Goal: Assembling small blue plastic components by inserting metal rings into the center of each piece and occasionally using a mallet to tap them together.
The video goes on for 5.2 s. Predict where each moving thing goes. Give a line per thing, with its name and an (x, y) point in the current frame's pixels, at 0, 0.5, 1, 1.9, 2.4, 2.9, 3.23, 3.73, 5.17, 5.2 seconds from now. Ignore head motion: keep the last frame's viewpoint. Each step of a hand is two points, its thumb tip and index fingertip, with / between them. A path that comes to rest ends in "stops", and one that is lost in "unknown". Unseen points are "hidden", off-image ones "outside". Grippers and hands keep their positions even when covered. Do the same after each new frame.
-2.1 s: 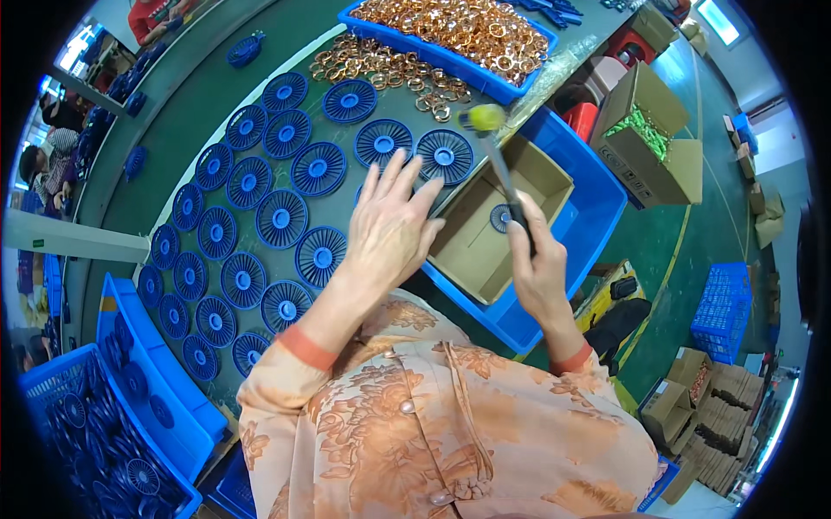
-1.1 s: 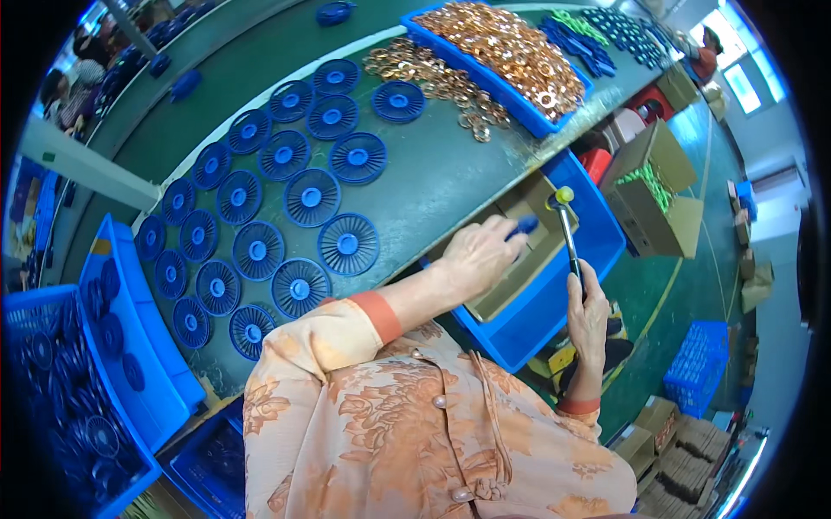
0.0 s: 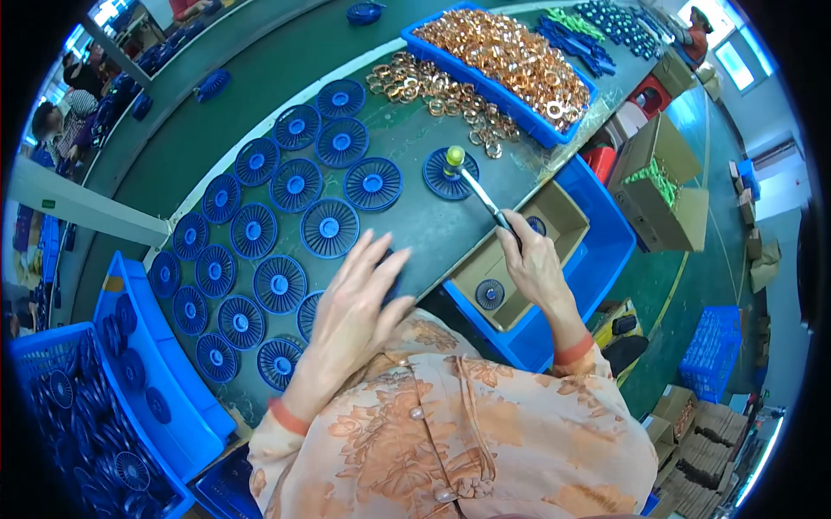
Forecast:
yellow-headed mallet: (486, 201) (447, 143) (375, 98) (320, 121) (376, 146) (414, 180) (417, 201) (421, 273) (414, 303) (406, 302)
left hand: (405, 301)/(405, 250) (286, 319)/(283, 310) (258, 327)/(255, 323) (268, 333)/(266, 326) (277, 326)/(277, 320) (282, 335)/(280, 327) (349, 353)/(310, 298) (347, 346)/(314, 291) (374, 321)/(321, 261) (374, 321)/(321, 261)
right hand: (504, 232)/(506, 212) (467, 182)/(466, 162) (390, 116)/(393, 107) (344, 135)/(348, 122) (407, 171)/(408, 156) (443, 220)/(442, 196) (452, 229)/(450, 207) (459, 307)/(449, 280) (445, 326)/(427, 300) (449, 324)/(431, 298)

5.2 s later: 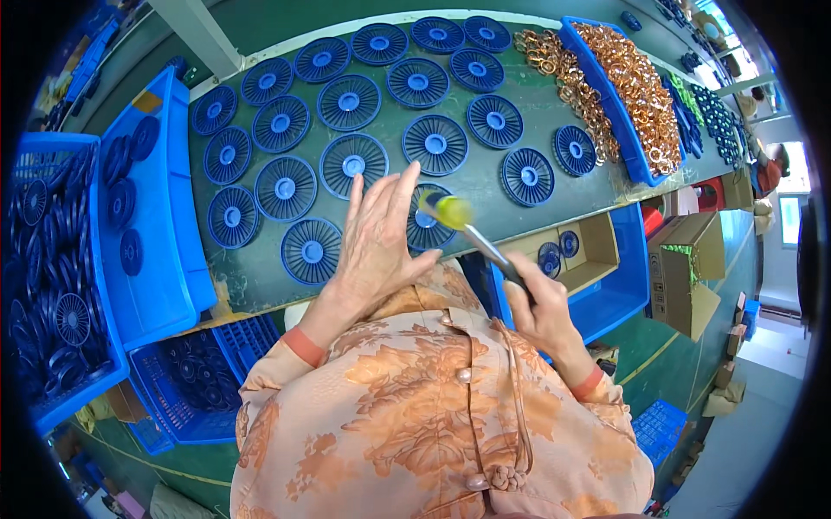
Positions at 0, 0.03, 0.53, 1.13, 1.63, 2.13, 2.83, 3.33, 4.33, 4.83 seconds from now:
yellow-headed mallet: (488, 249) (475, 246) (489, 219) (464, 95) (425, 59) (398, 43) (382, 63) (396, 109) (438, 225) (425, 234)
round blue fan grille: (313, 250) (313, 250) (313, 250) (315, 256) (323, 255) (320, 254) (317, 254) (316, 253) (355, 232) (360, 226)
left hand: (430, 251)/(420, 165) (431, 251)/(420, 165) (432, 250)/(420, 164) (358, 274)/(317, 215) (363, 281)/(323, 227) (363, 275)/(324, 221) (358, 273)/(319, 221) (356, 270)/(318, 218) (392, 256)/(335, 183) (394, 251)/(340, 180)
right hand: (505, 285)/(504, 252) (504, 286)/(502, 254) (512, 260)/(508, 230) (486, 141)/(488, 126) (445, 84)/(450, 74) (424, 74)/(425, 61) (414, 101)/(413, 84) (433, 146)/(432, 126) (468, 256)/(455, 225) (468, 256)/(456, 232)

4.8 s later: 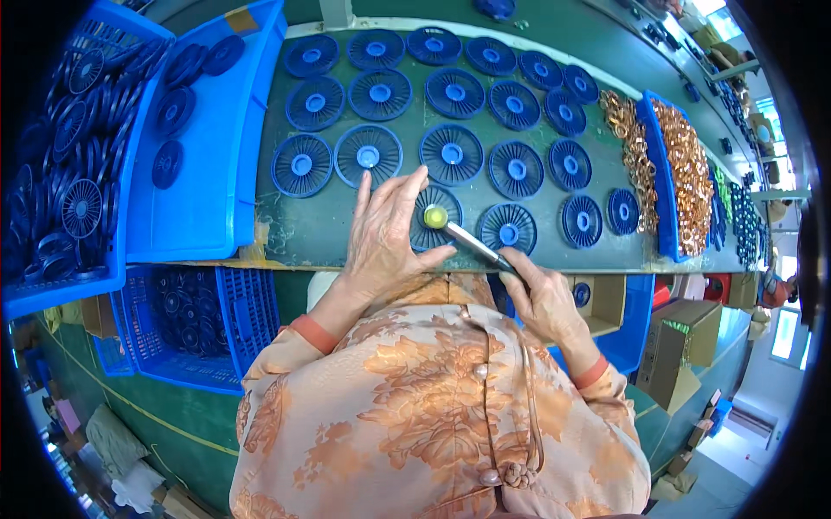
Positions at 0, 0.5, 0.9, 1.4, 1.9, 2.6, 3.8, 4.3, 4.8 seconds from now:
yellow-headed mallet: (476, 244) (525, 183) (402, 29) (390, 45) (411, 112) (416, 184) (314, 47) (326, 93) (317, 170)
round blue fan grille: (432, 217) (478, 197) stops
round blue fan grille: (367, 157) (367, 157) (368, 163) (368, 164) (374, 174) stops
left hand: (446, 250)/(427, 167) (471, 220)/(455, 147) (432, 181)/(404, 127) (408, 210)/(377, 137) (402, 209)/(368, 143) (401, 205)/(360, 135) (342, 185)/(288, 141) (340, 182)/(283, 140) (342, 182)/(275, 141)
right hand: (509, 276)/(505, 251) (537, 222)/(537, 198) (447, 88)/(451, 72) (440, 85)/(444, 73) (461, 164)/(462, 146) (471, 231)/(465, 205) (384, 87)/(382, 74) (395, 141)/(395, 124) (394, 198)/(390, 174)

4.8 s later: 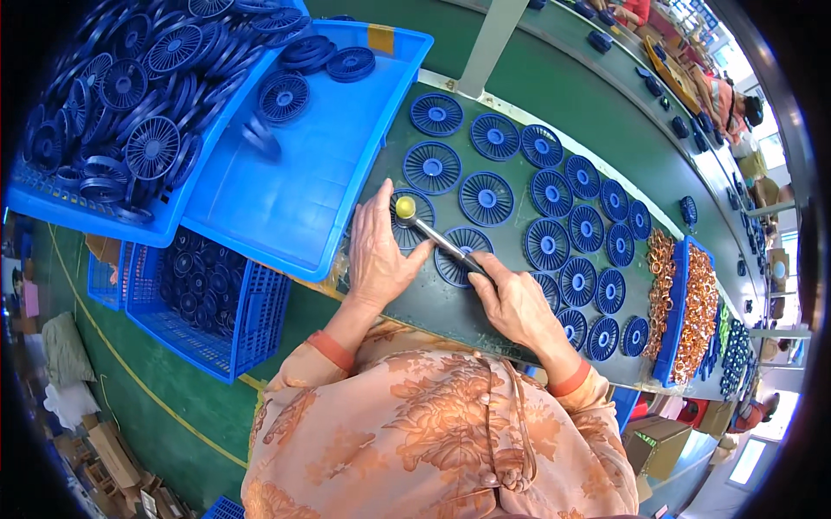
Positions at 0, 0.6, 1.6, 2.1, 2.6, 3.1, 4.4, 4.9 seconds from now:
yellow-headed mallet: (444, 243) (664, 254) (710, 349) stops
round blue fan grille: (634, 336) (634, 336) (634, 336) (601, 395) hidden hidden hidden hidden
round blue fan grille: (638, 219) (638, 219) (638, 219) (638, 219) (638, 219) (638, 219) (609, 319) (604, 368)
round blue fan grille: (619, 245) (619, 245) (619, 245) (619, 245) (619, 245) (619, 245) (585, 355) hidden
round blue fan grille: (609, 291) (609, 291) (596, 297) (592, 361) hidden hidden hidden hidden
round blue fan grille: (601, 339) (601, 339) (591, 377) (586, 390) hidden hidden hidden hidden
round blue fan grille: (613, 200) (613, 200) (613, 200) (613, 200) (613, 200) (613, 200) (592, 308) hidden
round blue fan grille: (586, 230) (586, 230) (586, 230) (586, 230) (586, 230) (586, 230) (557, 340) hidden
round blue fan grille: (578, 282) (578, 282) (578, 282) (611, 328) hidden hidden hidden hidden
round blue fan grille: (569, 331) (569, 331) (598, 345) (575, 389) hidden hidden hidden hidden
round blue fan grille: (582, 178) (582, 178) (582, 178) (582, 178) (582, 178) (582, 178) (576, 292) hidden
round blue fan grille: (551, 193) (551, 193) (551, 193) (551, 193) (551, 193) (551, 193) (523, 281) hidden
round blue fan grille: (547, 244) (547, 244) (548, 244) (571, 314) hidden hidden hidden hidden
round blue fan grille: (539, 295) (539, 295) (559, 333) (563, 374) hidden hidden hidden hidden
round blue fan grille: (541, 147) (541, 147) (541, 147) (541, 147) (541, 147) (541, 147) (549, 236) (578, 353)
round blue fan grille: (486, 199) (486, 199) (486, 199) (486, 199) (486, 199) (486, 199) (468, 253) hidden
round blue fan grille: (464, 256) (464, 256) (524, 294) (566, 355) hidden hidden hidden hidden
round blue fan grille: (495, 136) (495, 136) (495, 136) (495, 136) (495, 136) (495, 136) (507, 216) hidden
round blue fan grille: (405, 218) (402, 217) (508, 267) hidden hidden hidden hidden hidden
left hand: (429, 242)/(387, 180) (409, 233)/(385, 185) (504, 340)/(537, 281) (550, 387)/(582, 378) (565, 414)/(580, 419) (540, 278)/(560, 265) (529, 310)/(549, 288) (567, 420)/(583, 417)
right hand: (477, 278)/(478, 255) (635, 293)/(647, 284) (565, 328)/(596, 305) (571, 391)/(586, 391) (507, 387)/(525, 379) (496, 373)/(502, 372) (557, 325)/(573, 319) (566, 406)/(575, 408)

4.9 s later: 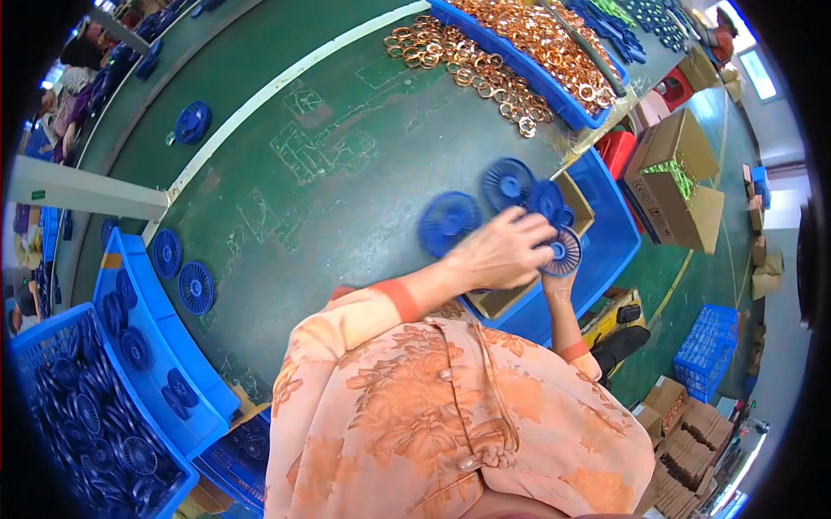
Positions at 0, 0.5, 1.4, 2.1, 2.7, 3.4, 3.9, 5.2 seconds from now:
round blue fan grille: (196, 287) (196, 287) (202, 291) (553, 226) hidden hidden hidden hidden
round blue fan grille: (168, 253) (168, 253) (201, 283) (564, 223) hidden hidden hidden hidden
handful of copper rings: hidden hidden hidden (512, 107) (509, 104) (289, 237) (294, 242) (294, 242)
bunch of blue fan grilles: hidden hidden hidden hidden hidden hidden (93, 433) (94, 384)
left hand: (529, 272)/(540, 255) (444, 222)/(450, 199) (233, 265)/(191, 260) (366, 301)/(328, 246) (361, 291)/(335, 252) (305, 314)/(282, 295) (123, 403)/(92, 415) (103, 369)/(90, 374)
right hand: (534, 240)/(546, 230) (571, 220)/(576, 209) (436, 211)/(431, 204) (556, 217)/(568, 193) (484, 109)/(514, 83) (299, 247)/(281, 227) (358, 87)/(373, 67) (317, 168)/(314, 150)

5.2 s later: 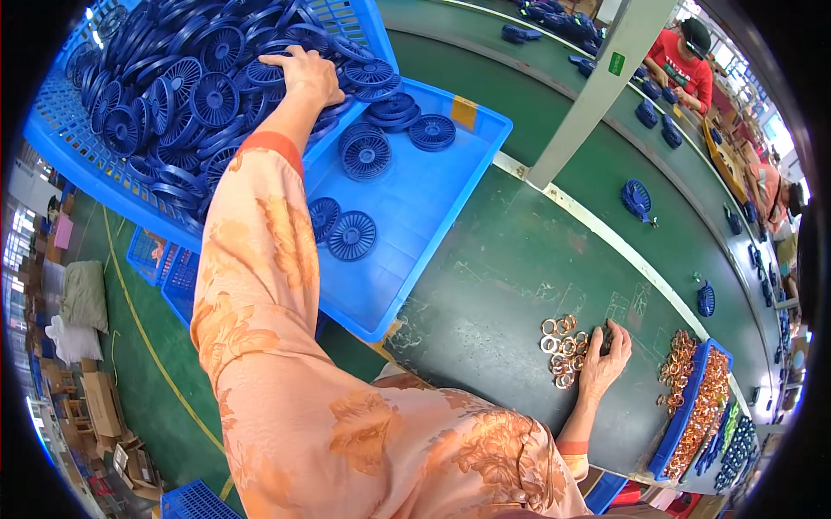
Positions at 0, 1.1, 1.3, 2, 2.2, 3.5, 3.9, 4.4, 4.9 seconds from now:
bunch of blue fan grilles: (301, 75) (310, 84) (309, 85) (411, 185) (451, 184) (515, 241) stops
small bunch of blue fan grilles: hidden hidden hidden hidden hidden (349, 65) (337, 64) (365, 76) (413, 163)
left hand: (329, 92)/(315, 69) (322, 96)/(327, 74) (316, 99)/(320, 78) (401, 205)/(416, 186) (433, 218)/(440, 201) (370, 88)/(365, 42) (353, 78)/(355, 47) (369, 79)/(381, 62) (408, 195)/(427, 154)

